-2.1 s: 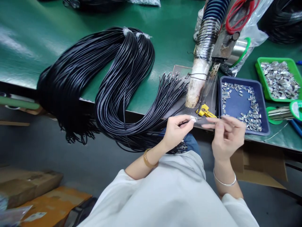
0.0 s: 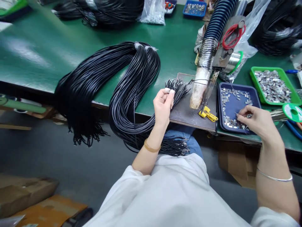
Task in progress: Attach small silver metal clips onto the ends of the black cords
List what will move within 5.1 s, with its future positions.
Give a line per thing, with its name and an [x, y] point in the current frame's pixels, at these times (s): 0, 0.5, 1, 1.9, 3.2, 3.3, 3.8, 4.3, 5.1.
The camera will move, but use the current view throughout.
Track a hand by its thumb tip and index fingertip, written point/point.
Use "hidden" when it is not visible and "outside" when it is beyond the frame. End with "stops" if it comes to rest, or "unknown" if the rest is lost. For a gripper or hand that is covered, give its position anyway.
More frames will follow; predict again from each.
black cord: [166, 93] [192, 142] [192, 121] [191, 128] [190, 120] [190, 119] [190, 118] [190, 116] [191, 122]
small silver metal clip: hidden [228, 122] [199, 123] [201, 126] [199, 122] [199, 121] [200, 119] [200, 115] [201, 123]
thin silver solder wire: [235, 98] [220, 104] [220, 104] [210, 102] [212, 101] [214, 101] [216, 101] [212, 99] [211, 101]
left hand: [176, 92]/[173, 95] [202, 145]/[199, 148] [201, 125]/[196, 128] [201, 130]/[201, 128] [201, 121]/[197, 126] [201, 120]/[197, 125] [200, 118]/[197, 123] [199, 114]/[198, 120] [202, 125]/[197, 128]
right hand: [235, 118]/[241, 116] [230, 123]/[236, 124] [202, 125]/[201, 123] [203, 127]/[203, 128] [208, 127]/[208, 127] [206, 127]/[206, 127] [203, 125]/[203, 123] [203, 120]/[203, 119] [204, 123]/[205, 123]

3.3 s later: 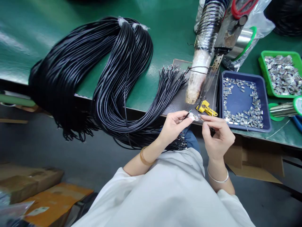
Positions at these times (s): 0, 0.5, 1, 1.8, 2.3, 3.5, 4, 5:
small silver metal clip: [196, 118] [198, 115] [197, 110] [199, 120] [200, 116] [197, 112] [201, 119] [199, 116]
thin silver solder wire: [214, 95] [217, 95] [212, 92] [211, 94] [221, 95] [214, 93] [210, 93] [211, 93]
left hand: [198, 118]/[193, 123] [197, 114]/[194, 120] [197, 111]/[194, 117] [199, 123]/[194, 126] [198, 118]/[196, 122] [195, 113]/[192, 119] [199, 123]/[197, 121] [198, 119]/[196, 121]
right hand: [203, 125]/[204, 125] [200, 122]/[200, 121] [201, 117]/[201, 116] [202, 120]/[203, 120] [221, 122]/[226, 117] [200, 119]/[200, 119] [205, 118]/[208, 119] [205, 119]/[208, 119]

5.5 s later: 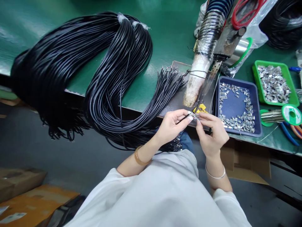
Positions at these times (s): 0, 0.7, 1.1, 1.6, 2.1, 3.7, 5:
black cord: [183, 118] [183, 117] [183, 124] [181, 126] [182, 118] [174, 123] hidden
small silver metal clip: [195, 117] [196, 117] [197, 123] [194, 123] [194, 117] [189, 118] hidden
left hand: [197, 119]/[195, 119] [197, 121]/[194, 119] [193, 126]/[193, 127] [194, 126]/[193, 128] [194, 120]/[193, 121] [187, 120]/[189, 127] [197, 127]/[195, 125]
right hand: [198, 122]/[199, 123] [198, 124]/[199, 125] [203, 124]/[200, 120] [194, 125]/[194, 127] [196, 123]/[196, 124] unknown

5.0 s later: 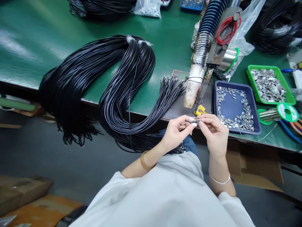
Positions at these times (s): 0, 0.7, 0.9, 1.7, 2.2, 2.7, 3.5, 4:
black cord: [185, 125] [183, 121] [183, 121] [184, 116] stops
small silver metal clip: [197, 122] [194, 121] [195, 119] [195, 116] [195, 114] [194, 114] [194, 115] [195, 113]
thin silver solder wire: [212, 101] [212, 99] [212, 102] [209, 99] [208, 97] stops
left hand: [197, 125]/[195, 125] [196, 121]/[194, 122] [198, 123]/[193, 123] [196, 116]/[194, 118] [194, 114]/[194, 117] [194, 116]/[194, 117] [195, 118]/[193, 118] [197, 113]/[193, 117]
right hand: [199, 123]/[198, 122] [206, 122]/[204, 120] [200, 126]/[200, 126] [198, 122]/[199, 122] [197, 121]/[197, 120] [197, 120]/[197, 119] [197, 121]/[199, 122] [198, 118]/[199, 119]

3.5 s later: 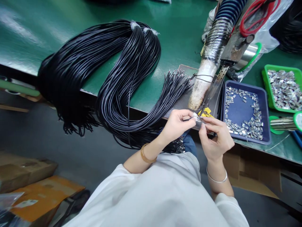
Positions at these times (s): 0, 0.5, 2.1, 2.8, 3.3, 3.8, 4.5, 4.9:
black cord: [187, 118] [186, 117] [185, 125] [187, 120] [186, 121] hidden hidden hidden
black cord: hidden hidden hidden hidden hidden hidden [155, 101] [140, 107]
thin silver solder wire: [218, 100] [217, 98] [224, 104] [218, 100] [219, 102] [244, 101] [239, 96] [241, 96]
left hand: [199, 121]/[197, 121] [203, 117]/[197, 120] [197, 123]/[198, 125] [199, 119]/[199, 120] [199, 121]/[197, 123] [187, 129]/[189, 124] [161, 103]/[159, 95] [136, 94]/[136, 95]
right hand: [201, 125]/[203, 127] [203, 122]/[204, 123] [226, 129]/[235, 123] [202, 123]/[204, 124] [201, 125]/[203, 127] [255, 132]/[261, 131] [247, 120]/[252, 122] [250, 120]/[255, 121]

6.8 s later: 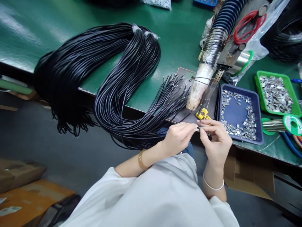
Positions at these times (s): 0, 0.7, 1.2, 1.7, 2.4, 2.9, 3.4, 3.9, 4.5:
black cord: [188, 129] [182, 121] [184, 120] [185, 117] [184, 118] [184, 120] [183, 126] [186, 131] [188, 134]
small silver metal clip: [199, 127] [195, 122] [197, 122] [197, 116] [197, 117] [197, 118] [199, 126] [195, 130] [197, 133]
thin silver solder wire: [210, 103] [214, 105] [214, 104] [212, 102] [212, 100] [213, 101] [217, 106] [216, 109] [217, 111]
left hand: [195, 130]/[197, 132] [196, 124]/[195, 124] [196, 122]/[196, 121] [196, 118]/[197, 118] [196, 121]/[195, 119] [195, 121]/[196, 119] [193, 128]/[191, 129] [193, 133]/[193, 131] [195, 136]/[198, 135]
right hand: [201, 129]/[200, 130] [202, 128]/[205, 128] [198, 127]/[200, 126] [199, 124]/[200, 124] [199, 124]/[201, 124] [197, 124]/[199, 124] [215, 129]/[218, 127] [197, 134]/[196, 132] [199, 135]/[197, 136]

